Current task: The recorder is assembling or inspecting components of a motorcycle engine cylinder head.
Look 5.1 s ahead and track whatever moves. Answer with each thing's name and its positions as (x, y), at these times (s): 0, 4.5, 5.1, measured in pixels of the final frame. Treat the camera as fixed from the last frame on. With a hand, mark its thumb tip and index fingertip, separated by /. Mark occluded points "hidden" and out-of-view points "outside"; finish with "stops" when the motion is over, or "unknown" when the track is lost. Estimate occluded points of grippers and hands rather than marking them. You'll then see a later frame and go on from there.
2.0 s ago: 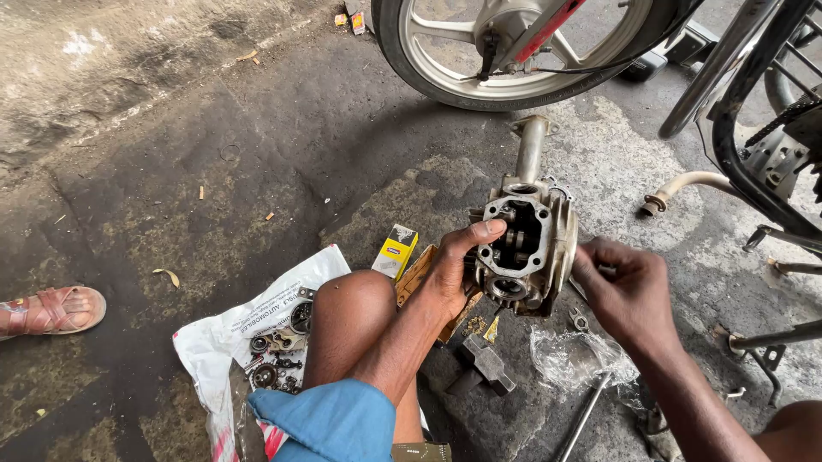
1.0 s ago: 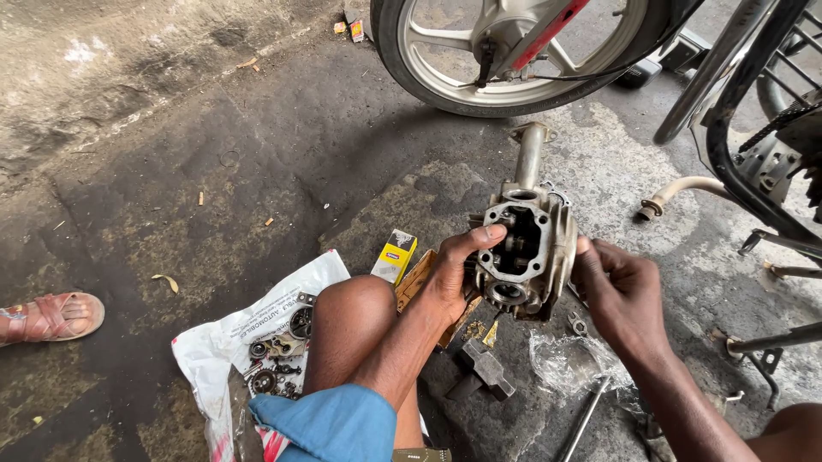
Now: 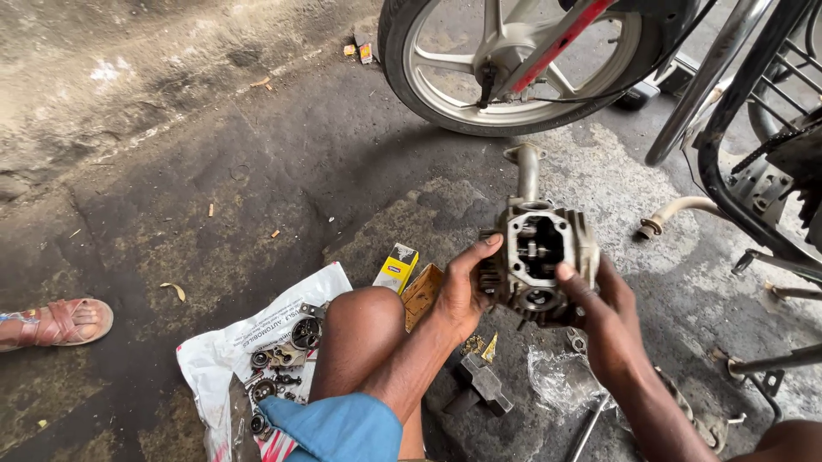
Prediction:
metal cylinder head with intake pipe: (542, 257) hidden (541, 381)
steel rocker arm: hidden (265, 436) outside
left hand: (493, 240)/(515, 243) (272, 423)/(272, 431) (270, 449)/(283, 446)
right hand: (563, 272)/(578, 243) (564, 263)/(529, 262) (522, 299)/(467, 288)

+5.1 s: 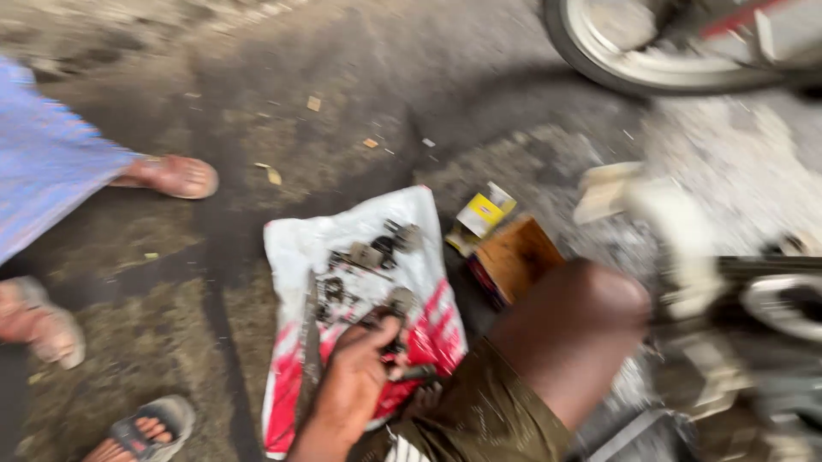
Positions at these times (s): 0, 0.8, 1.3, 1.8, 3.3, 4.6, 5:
metal cylinder head with intake pipe: (777, 353) (532, 461) outside outside outside (351, 373) (362, 377)
steel rocker arm: (389, 336) (386, 322) (387, 341) (357, 372) (652, 435) hidden hidden
left hand: (385, 323)/(395, 325) (373, 326)/(396, 326) (383, 351)/(398, 347) (389, 396)/(390, 368) (401, 407)/(388, 389) (60, 337)/(142, 390) (73, 343)/(154, 391)
right hand: (792, 250)/(681, 220) outside/(558, 436) outside/(559, 448) outside/(579, 461) (700, 449)/(677, 415) outside unknown

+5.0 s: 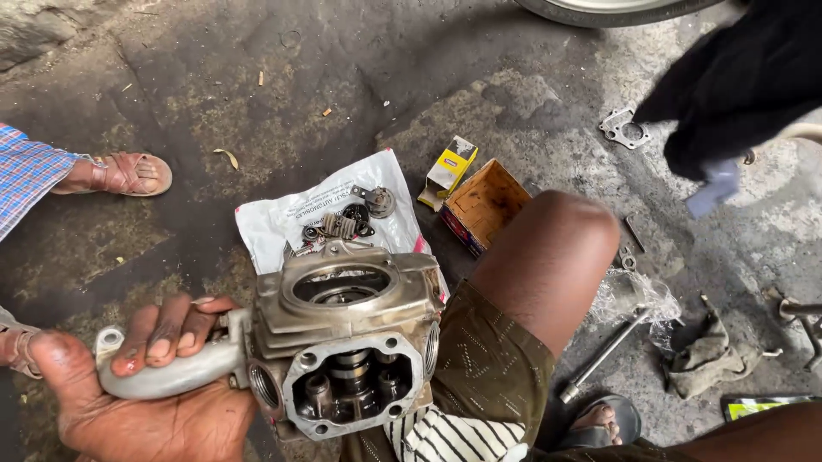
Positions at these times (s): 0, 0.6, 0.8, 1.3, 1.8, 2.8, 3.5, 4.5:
metal cylinder head with intake pipe: (347, 344) (386, 327) (515, 283) (579, 228) (566, 230) (592, 214) (597, 237) (592, 218)
steel rocker arm: hidden hidden hidden (748, 198) (700, 220) (671, 219) (676, 218) (624, 218)
dark blue rag: (563, 384) (502, 322) stops
left hand: (30, 356)/(132, 390) (67, 301)/(166, 350) (234, 217)/(306, 256) (385, 179)/(426, 204) (391, 175)/(416, 193) (529, 240)/(520, 208) (668, 231)/(684, 198) (599, 234)/(600, 203)

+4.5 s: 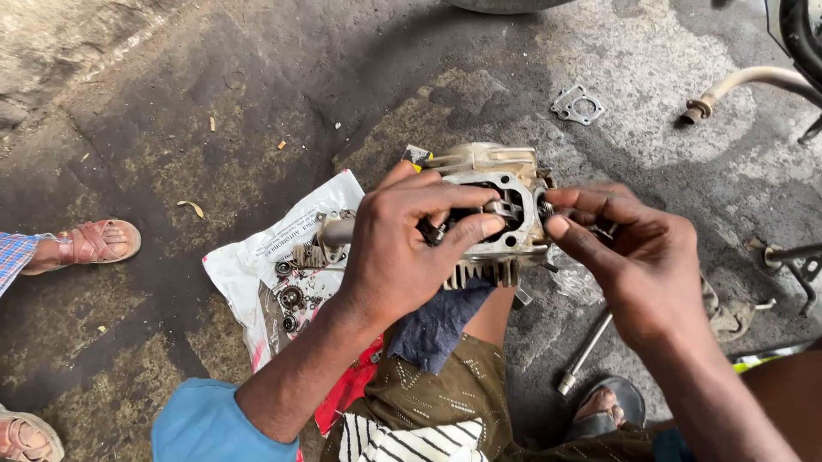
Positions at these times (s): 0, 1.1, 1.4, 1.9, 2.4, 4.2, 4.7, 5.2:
metal cylinder head with intake pipe: (488, 216) (454, 222) (451, 218) (450, 213) (454, 214) hidden hidden hidden
steel rocker arm: (520, 210) (483, 226) (475, 222) (472, 220) (475, 223) hidden hidden hidden
left hand: (492, 230)/(488, 201) (455, 241)/(450, 211) (448, 241)/(444, 209) (439, 238)/(438, 210) (441, 238)/(446, 206) (289, 292)/(280, 285) (280, 289)/(275, 284) (251, 292)/(262, 292)
right hand: (559, 231)/(555, 203) (526, 228)/(519, 210) (518, 226)/(513, 207) (522, 227)/(516, 207) (529, 231)/(524, 207) unknown

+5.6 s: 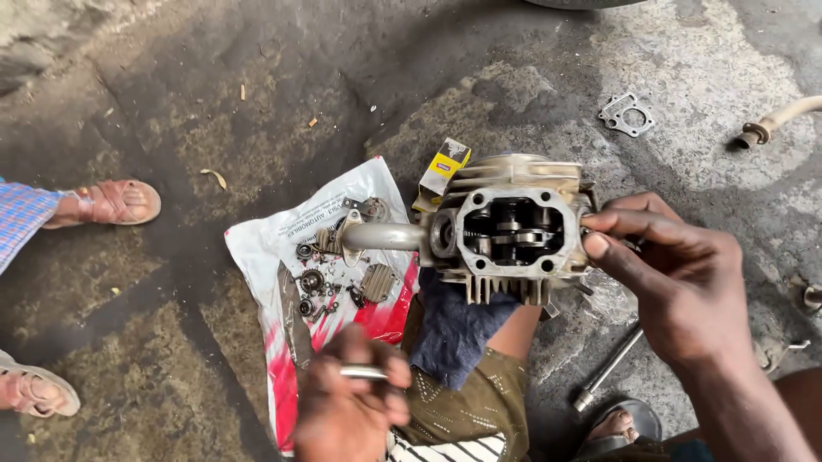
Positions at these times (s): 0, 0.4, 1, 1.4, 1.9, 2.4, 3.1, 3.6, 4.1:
metal cylinder head with intake pipe: (509, 228) (514, 229) (519, 226) (515, 226) (520, 224) (522, 222) (520, 223) (526, 221) (524, 217)
steel rocker arm: (532, 237) (535, 237) (539, 234) (535, 234) (541, 231) stops
short steel rocker shaft pin: (363, 372) (538, 308) (555, 293) (553, 290) (563, 289) (559, 289) (560, 299) (564, 298) (557, 293)
left hand: (345, 379)/(357, 370) (530, 351)/(535, 336) (552, 330)/(557, 315) (564, 331)/(559, 308) (559, 328)/(568, 307) (547, 327)/(555, 314) (555, 328)/(558, 294) (563, 329)/(566, 292) (554, 324)/(560, 291)

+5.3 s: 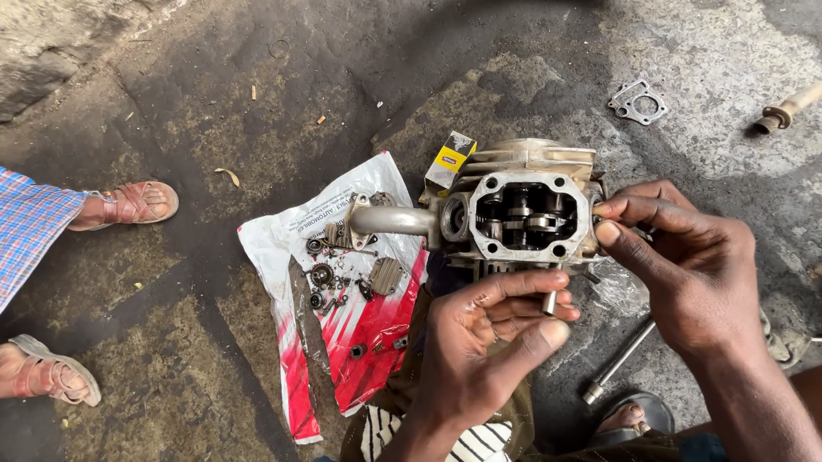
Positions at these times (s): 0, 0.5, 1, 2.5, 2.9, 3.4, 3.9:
short steel rocker shaft pin: (551, 295) (562, 341) (541, 326) (561, 286) (566, 280) (562, 275) (564, 271)
left hand: (557, 326)/(563, 284) (546, 356)/(545, 310) (518, 329)/(554, 318) (560, 283)/(577, 315) (562, 276)/(584, 310) (565, 273)/(582, 308) (567, 271)/(578, 303)

